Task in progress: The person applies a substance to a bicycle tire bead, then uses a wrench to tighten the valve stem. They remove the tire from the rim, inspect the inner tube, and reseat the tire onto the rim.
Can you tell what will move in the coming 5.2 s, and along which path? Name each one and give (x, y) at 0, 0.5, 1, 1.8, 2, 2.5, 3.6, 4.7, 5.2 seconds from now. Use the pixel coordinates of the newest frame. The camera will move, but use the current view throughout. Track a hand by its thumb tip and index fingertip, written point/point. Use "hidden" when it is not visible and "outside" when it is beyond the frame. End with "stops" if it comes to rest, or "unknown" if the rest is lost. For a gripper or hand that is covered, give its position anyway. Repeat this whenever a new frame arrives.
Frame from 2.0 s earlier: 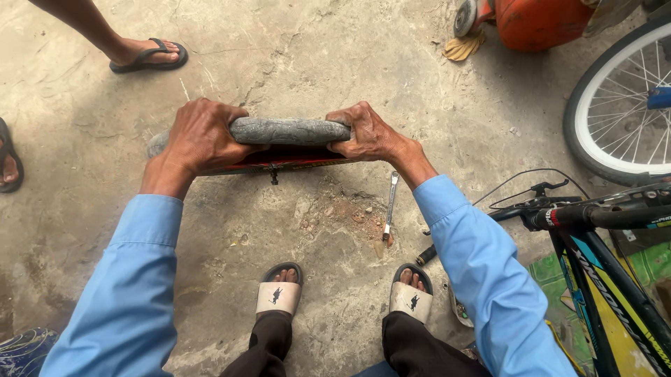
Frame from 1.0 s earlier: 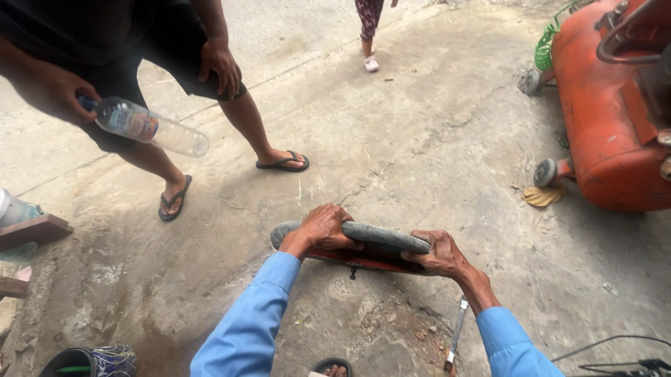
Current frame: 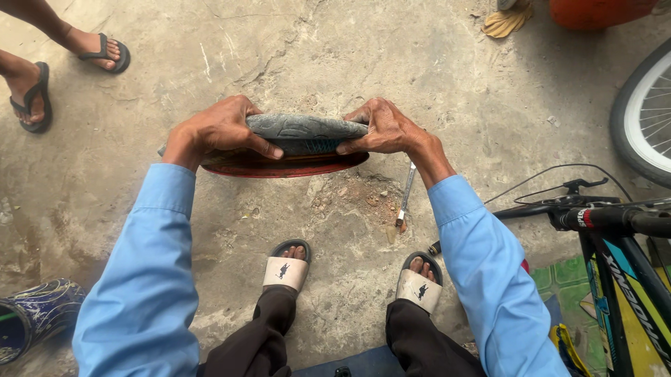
bicycle wheel with red rim and black-and-teal tire: (288, 143) (284, 147) (283, 151) (303, 152) (317, 161) (320, 163) (319, 169) stops
left hand: (269, 159)/(261, 137) (281, 164)/(256, 139) (288, 189)/(266, 151) (326, 234)/(332, 182) (346, 242)/(353, 203) (330, 243)/(344, 215) (255, 177)/(245, 186) (256, 172)/(254, 177) (330, 226)/(323, 209)
right hand: (344, 153)/(340, 127) (342, 161)/(348, 124) (349, 162)/(352, 134) (382, 186)/(381, 131) (394, 184)/(398, 137) (402, 178)/(404, 165) (384, 195)/(401, 179) (385, 191)/(392, 188) (364, 228)/(366, 217)

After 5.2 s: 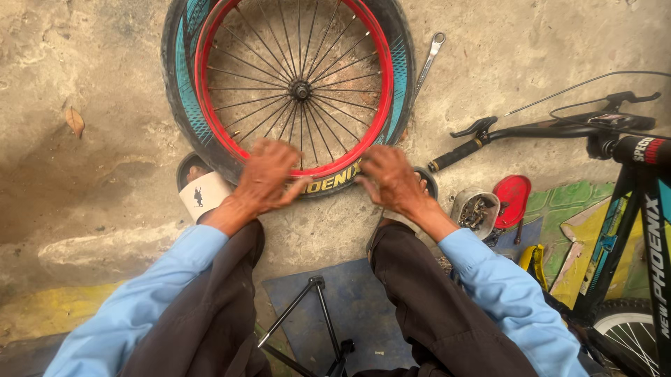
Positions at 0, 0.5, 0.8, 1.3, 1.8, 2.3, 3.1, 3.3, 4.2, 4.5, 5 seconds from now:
bicycle wheel with red rim and black-and-teal tire: (298, 89) (297, 91) (296, 89) (295, 89) (293, 90) (299, 85) (300, 88) (299, 88) (306, 85) (309, 81) (309, 62)
left hand: (310, 181)/(299, 154) (309, 189)/(307, 168) (305, 191)/(300, 170) (304, 190)/(298, 171) (305, 192)/(303, 168) (305, 190)/(305, 168) (237, 133)/(237, 111) (238, 132)/(239, 107) (209, 101)/(192, 105) (200, 73)/(186, 77) (199, 76)/(203, 85)
right hand: (357, 181)/(360, 166) (333, 185)/(333, 159) (333, 181)/(333, 156) (334, 182)/(330, 153) (361, 181)/(352, 165) (363, 157)/(364, 133) (400, 112)/(405, 96) (398, 111)/(404, 96) (408, 114)/(409, 106) (404, 126)/(405, 116) (413, 97)/(415, 96)

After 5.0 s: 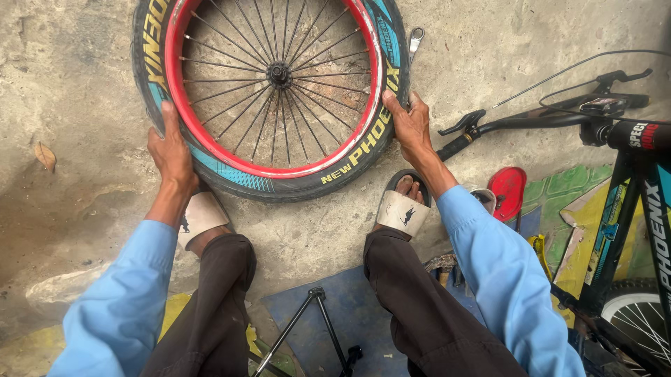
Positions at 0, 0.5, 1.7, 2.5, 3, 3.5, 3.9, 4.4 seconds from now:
bicycle wheel with red rim and black-and-teal tire: (277, 75) (278, 75) (276, 77) (275, 64) (284, 66) (274, 69) (260, 79) (253, 84)
left hand: (165, 104)/(174, 111) (170, 88)/(121, 82) (308, 187)/(298, 166) (312, 185)/(292, 162) (310, 190)/(290, 163) (308, 193)/(291, 164) (301, 197)/(283, 171) (286, 195)/(271, 173)
right hand: (387, 98)/(390, 96) (381, 125)/(408, 96) (365, 174)/(364, 158) (525, 246)/(524, 243) (496, 285)/(505, 279) (508, 259)/(512, 259) (494, 203)/(499, 195) (341, 164)/(341, 139)

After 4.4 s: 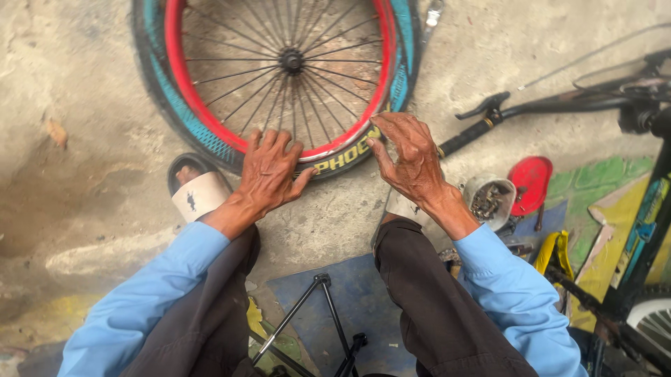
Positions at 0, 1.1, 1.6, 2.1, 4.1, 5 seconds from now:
bicycle wheel with red rim and black-and-teal tire: (288, 61) outside stops
left hand: (312, 173)/(298, 150) outside outside outside outside unknown
right hand: (372, 144)/(375, 119) outside outside outside outside unknown

